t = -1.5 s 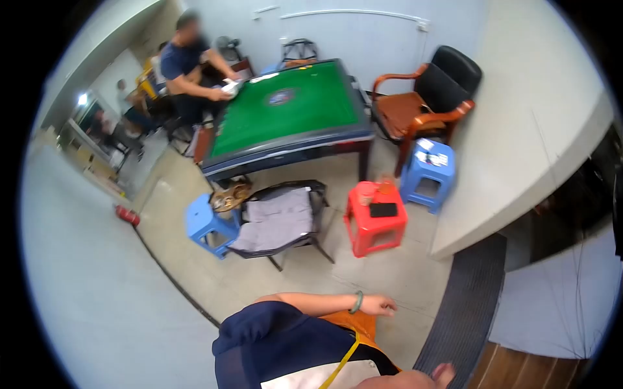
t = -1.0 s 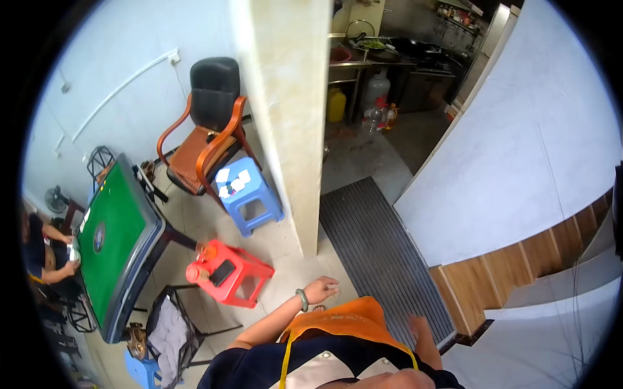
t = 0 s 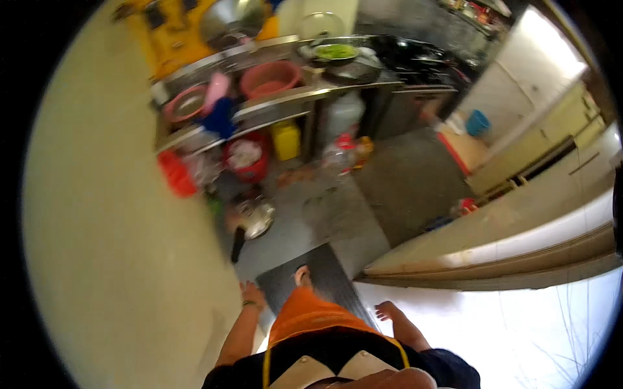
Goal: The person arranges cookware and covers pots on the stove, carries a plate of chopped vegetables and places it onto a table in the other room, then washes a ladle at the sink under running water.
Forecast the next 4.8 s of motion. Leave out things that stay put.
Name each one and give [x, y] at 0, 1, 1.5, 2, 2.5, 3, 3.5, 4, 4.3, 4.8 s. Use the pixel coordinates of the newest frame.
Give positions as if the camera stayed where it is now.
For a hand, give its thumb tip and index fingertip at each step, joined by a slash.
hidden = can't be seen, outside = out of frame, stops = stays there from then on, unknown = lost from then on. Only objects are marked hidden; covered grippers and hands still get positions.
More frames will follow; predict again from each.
black frying pan with red and steel handle: [428, 53] [428, 53] [428, 53] [428, 53] [436, 53] [426, 38] [396, 48] [398, 44] [412, 37] [392, 52]
left hand: [272, 300]/[262, 290] [323, 195]/[318, 192] [399, 125]/[395, 128] [405, 131]/[400, 134] [432, 102]/[428, 106] [429, 119]/[424, 123] [421, 144]/[415, 148] [413, 152]/[408, 155] [409, 149]/[405, 153] [414, 153]/[410, 156]
right hand: [374, 306]/[374, 310] [426, 158]/[424, 163] [466, 116]/[463, 118] [470, 72]/[469, 74] [462, 64]/[459, 64] [469, 54]/[464, 53] [445, 55]/[442, 56] [448, 55]/[444, 55] [454, 52]/[449, 52] [437, 57]/[434, 57]

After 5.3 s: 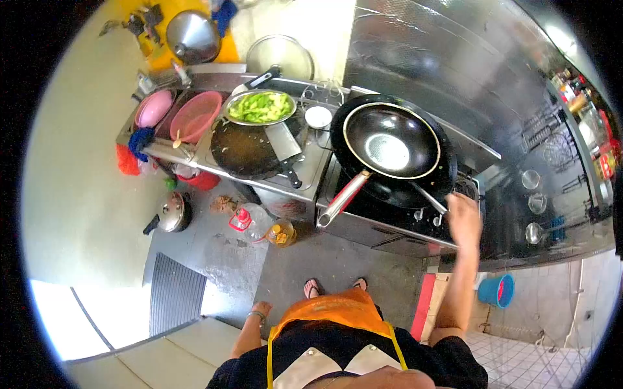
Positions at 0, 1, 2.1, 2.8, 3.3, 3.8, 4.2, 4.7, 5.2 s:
metal spatula with wooden handle: [421, 191] [349, 191] stops
steel pressure cooker pot: [176, 213] [176, 213] [176, 213] [171, 216] [137, 215] [175, 254] [296, 320] [445, 286] [483, 208]
steel pressure cooker lid with black handle: [171, 211] [171, 211] [171, 211] [168, 213] [135, 214] [174, 253] [298, 321] [451, 284] [492, 206]
left hand: [270, 305]/[268, 305] [241, 322]/[242, 325] [143, 239]/[143, 240] [147, 227]/[148, 234] [109, 220]/[111, 224] [133, 233]/[134, 232] [230, 264]/[232, 257] [377, 275]/[364, 272] [457, 238]/[438, 238]
right hand: [454, 198]/[453, 201] [263, 246]/[266, 255] [185, 201]/[189, 203] [193, 196]/[198, 197] [164, 206]/[167, 212] [222, 268]/[226, 275] [367, 359]/[365, 361] [501, 280]/[495, 286] [518, 167]/[514, 179]

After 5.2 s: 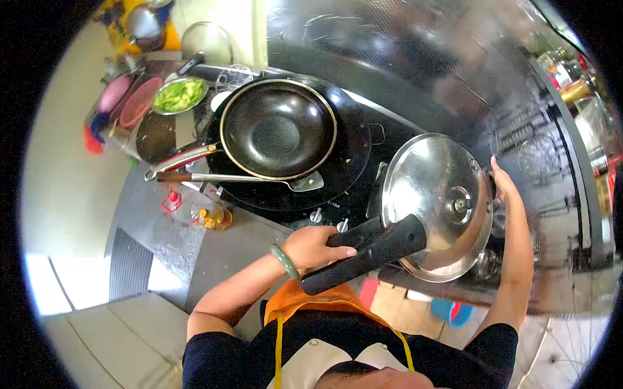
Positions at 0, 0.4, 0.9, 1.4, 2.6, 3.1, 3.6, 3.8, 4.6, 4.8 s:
steel pressure cooker pot: [430, 208] [429, 182] [424, 182] [420, 189] [432, 182] stops
steel pressure cooker lid with black handle: [438, 207] [436, 179] [435, 177] [437, 179] [350, 83] [282, 120] [279, 120] [281, 119] [290, 114] [290, 114]
left hand: [353, 252]/[332, 247] [382, 233]/[358, 233] [382, 240]/[367, 234] [381, 252]/[382, 261] [324, 276]/[330, 265] [215, 298]/[216, 300] [222, 280]/[224, 279] [226, 284]/[229, 283] [217, 329]/[220, 334] [232, 346]/[233, 349]
right hand: [492, 158]/[487, 174] [467, 125]/[467, 142] [481, 114]/[475, 118] [402, 268]/[389, 263] [329, 236]/[325, 208] [250, 213]/[253, 204] [224, 202]/[219, 208] [213, 218]/[206, 222] [339, 222]/[347, 229] [339, 223]/[348, 229]

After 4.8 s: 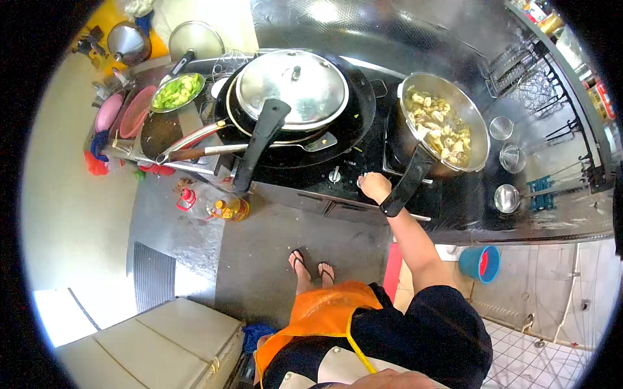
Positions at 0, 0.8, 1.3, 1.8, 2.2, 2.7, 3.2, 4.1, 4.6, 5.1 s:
left hand: [268, 332]/[270, 335] [271, 330]/[270, 332] [261, 329]/[261, 333] [177, 308]/[180, 310] [143, 298]/[146, 301] [118, 278]/[120, 279] [107, 228]/[109, 228] [125, 209]/[126, 209] [112, 194]/[114, 195] [111, 229]/[113, 228]
right hand: [359, 178]/[369, 184] [357, 178]/[367, 184] [315, 249]/[325, 255] [189, 224]/[196, 223] [124, 229]/[131, 226] [111, 216]/[117, 214] [141, 262]/[146, 266] [177, 263]/[173, 265] [146, 238]/[147, 239] [155, 224]/[158, 230]

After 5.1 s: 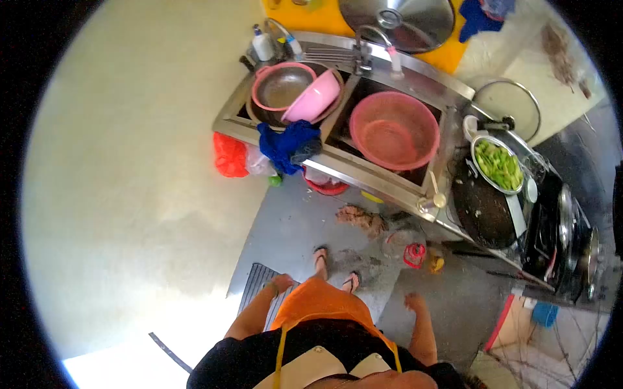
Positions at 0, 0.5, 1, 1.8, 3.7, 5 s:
steel plate of chopped green vegetables: [497, 164] [497, 164] [497, 164] [497, 164] [453, 286] [457, 258]
left hand: [293, 285]/[291, 282] [260, 283]/[259, 282] [248, 260]/[248, 260] [384, 179]/[381, 180] [477, 268]/[473, 269] [493, 230]/[489, 231]
right hand: [404, 294]/[406, 301] [379, 292]/[378, 294] [365, 310]/[363, 313] [466, 271]/[461, 273] [397, 349]/[399, 346] [423, 300]/[423, 300]

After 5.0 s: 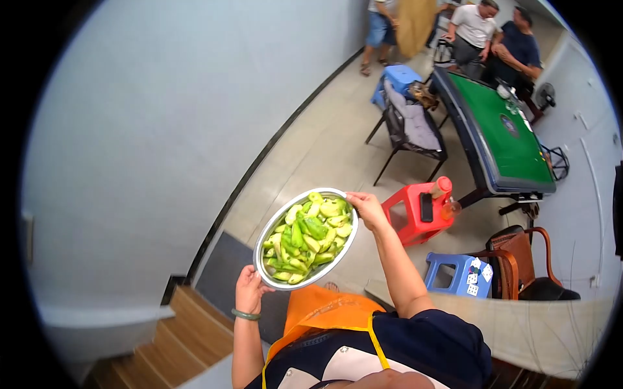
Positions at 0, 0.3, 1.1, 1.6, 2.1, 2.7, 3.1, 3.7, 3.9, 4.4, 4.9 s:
steel plate of chopped green vegetables: [306, 239] [288, 261] [304, 251] [308, 254] [309, 258] [311, 260] [310, 262] stops
left hand: [259, 269]/[262, 268] [243, 283]/[246, 281] [258, 253]/[262, 252] [259, 252]/[263, 251] [258, 256]/[262, 255] [258, 259]/[262, 257] [258, 261]/[261, 258] [257, 263]/[260, 260] [256, 264]/[260, 261] stops
right hand: [348, 195]/[344, 194] [339, 225]/[335, 219] [357, 239]/[354, 233] [366, 248]/[363, 241] [367, 251]/[364, 244] [371, 253]/[368, 245] stops

